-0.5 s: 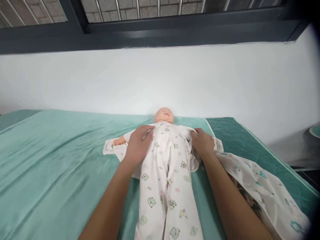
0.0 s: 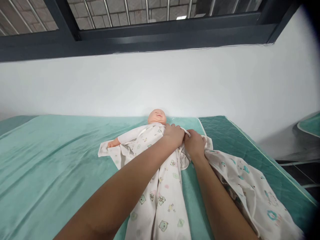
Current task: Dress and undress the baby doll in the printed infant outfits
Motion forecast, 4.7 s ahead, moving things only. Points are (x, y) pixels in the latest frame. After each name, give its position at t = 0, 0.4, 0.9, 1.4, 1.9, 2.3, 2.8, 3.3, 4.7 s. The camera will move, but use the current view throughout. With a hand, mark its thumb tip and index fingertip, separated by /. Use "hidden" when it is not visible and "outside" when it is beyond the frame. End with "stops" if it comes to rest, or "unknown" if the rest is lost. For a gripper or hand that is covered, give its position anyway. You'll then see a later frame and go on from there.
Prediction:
baby doll: (156, 131) (152, 130) (148, 130) (143, 129) (154, 132) stops
white baby pants with green bear print: (161, 187) (161, 187) (161, 187) (161, 187) (161, 187) (161, 187) (148, 183) (147, 188) (150, 188)
white baby shirt with green bear print: (185, 155) (184, 154) (183, 150) (180, 150) (185, 162) stops
left hand: (180, 137)/(181, 133) (183, 137)/(182, 135) (178, 134)/(180, 131) (171, 128)/(174, 125) (160, 130)/(162, 129) (144, 133)/(145, 129) (138, 134)/(140, 139) (139, 137)/(142, 139) (133, 161)/(133, 149)
right hand: (188, 134)/(186, 134) (189, 133)/(188, 132) (192, 132)/(190, 131) (197, 130)/(196, 125) (165, 133)/(164, 127) (158, 136)/(159, 129) (155, 140)/(157, 134) (151, 145)/(157, 149) (163, 158)/(167, 150)

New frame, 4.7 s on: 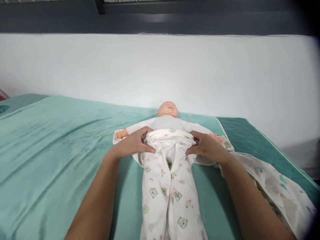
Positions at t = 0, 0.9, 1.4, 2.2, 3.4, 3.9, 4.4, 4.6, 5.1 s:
white baby pants with green bear print: (169, 181) (175, 171) (173, 181) (172, 177) (175, 189) (176, 198) (172, 218) outside hidden
left hand: (155, 150)/(153, 139) (156, 137)/(157, 135) (148, 162)/(149, 160) (154, 146)/(157, 142) (167, 198)/(164, 196) outside/(161, 194) outside/(155, 231) outside unknown
right hand: (185, 151)/(189, 144) (190, 139)/(187, 138) (191, 151)/(191, 152) (187, 164)/(193, 150) (188, 180)/(189, 183) outside/(189, 200) outside unknown

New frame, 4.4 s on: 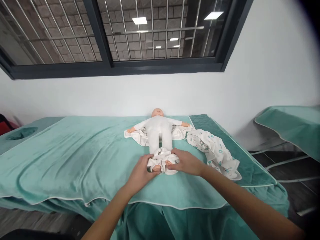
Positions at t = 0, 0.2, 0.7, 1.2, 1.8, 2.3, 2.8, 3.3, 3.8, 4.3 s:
baby doll: (159, 127) (159, 127) (159, 127) (159, 127) (159, 129) (147, 127) (111, 128) stops
white baby pants with green bear print: (162, 160) (161, 172) (150, 164) (149, 202) (139, 162) (139, 162) (139, 162) (139, 162) (160, 179) (176, 174)
white baby shirt with green bear print: (178, 133) (178, 133) (178, 133) (178, 133) (178, 133) (178, 133) (178, 133) (153, 132) (218, 166) (179, 161)
left hand: (158, 171)/(154, 157) (153, 177)/(152, 168) (119, 125)/(119, 121) (114, 134)/(107, 136) (146, 138)/(147, 138) (137, 126)/(141, 128) (104, 133)/(106, 137) (136, 149)/(131, 146) (166, 148)/(172, 137) (166, 161)/(160, 150)
right hand: (169, 166)/(171, 158) (171, 173)/(170, 165) (155, 148)/(173, 146) (165, 166)/(179, 162) (156, 122)/(161, 113) (147, 114)/(151, 117) unknown

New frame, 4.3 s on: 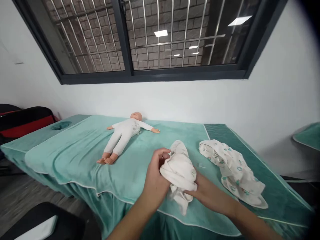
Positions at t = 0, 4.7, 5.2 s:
white baby pants with green bear print: (179, 179) (102, 206) hidden
white baby shirt with teal print: (215, 153) (215, 153) (211, 146)
left hand: (172, 165)/(167, 154) (196, 166)/(196, 165) (193, 146)/(194, 148)

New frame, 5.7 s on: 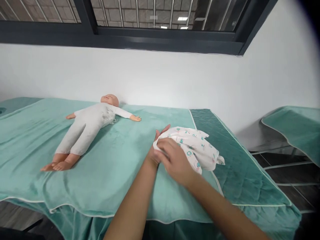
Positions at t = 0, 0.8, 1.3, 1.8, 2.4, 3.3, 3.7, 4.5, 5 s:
white baby shirt with teal print: (180, 141) (173, 131) (177, 137) (183, 144) (183, 143) (168, 155) (175, 150) (158, 152) (159, 145)
white baby pants with teal print: (199, 150) (194, 135) (228, 179) (222, 164) (217, 153) (221, 156) stops
right hand: (157, 154)/(155, 153) (175, 143)/(176, 138) (229, 159)/(223, 153) unknown

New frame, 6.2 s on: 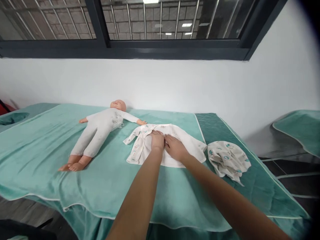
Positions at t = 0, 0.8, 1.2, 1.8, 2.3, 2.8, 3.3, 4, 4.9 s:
left hand: (159, 137)/(157, 131) (154, 136)/(155, 134) (154, 135)/(155, 133) (153, 136)/(152, 129) (131, 143)/(129, 137) (126, 136)/(128, 133) (124, 135)/(125, 130) (123, 137)/(128, 133) (134, 154)/(137, 150)
right hand: (168, 141)/(164, 136) (199, 132)/(203, 137) (196, 129)/(195, 125) (156, 136)/(159, 130) (155, 136)/(158, 130) (155, 136)/(158, 130) (155, 136)/(158, 131) (156, 136)/(157, 129) (151, 130)/(151, 127)

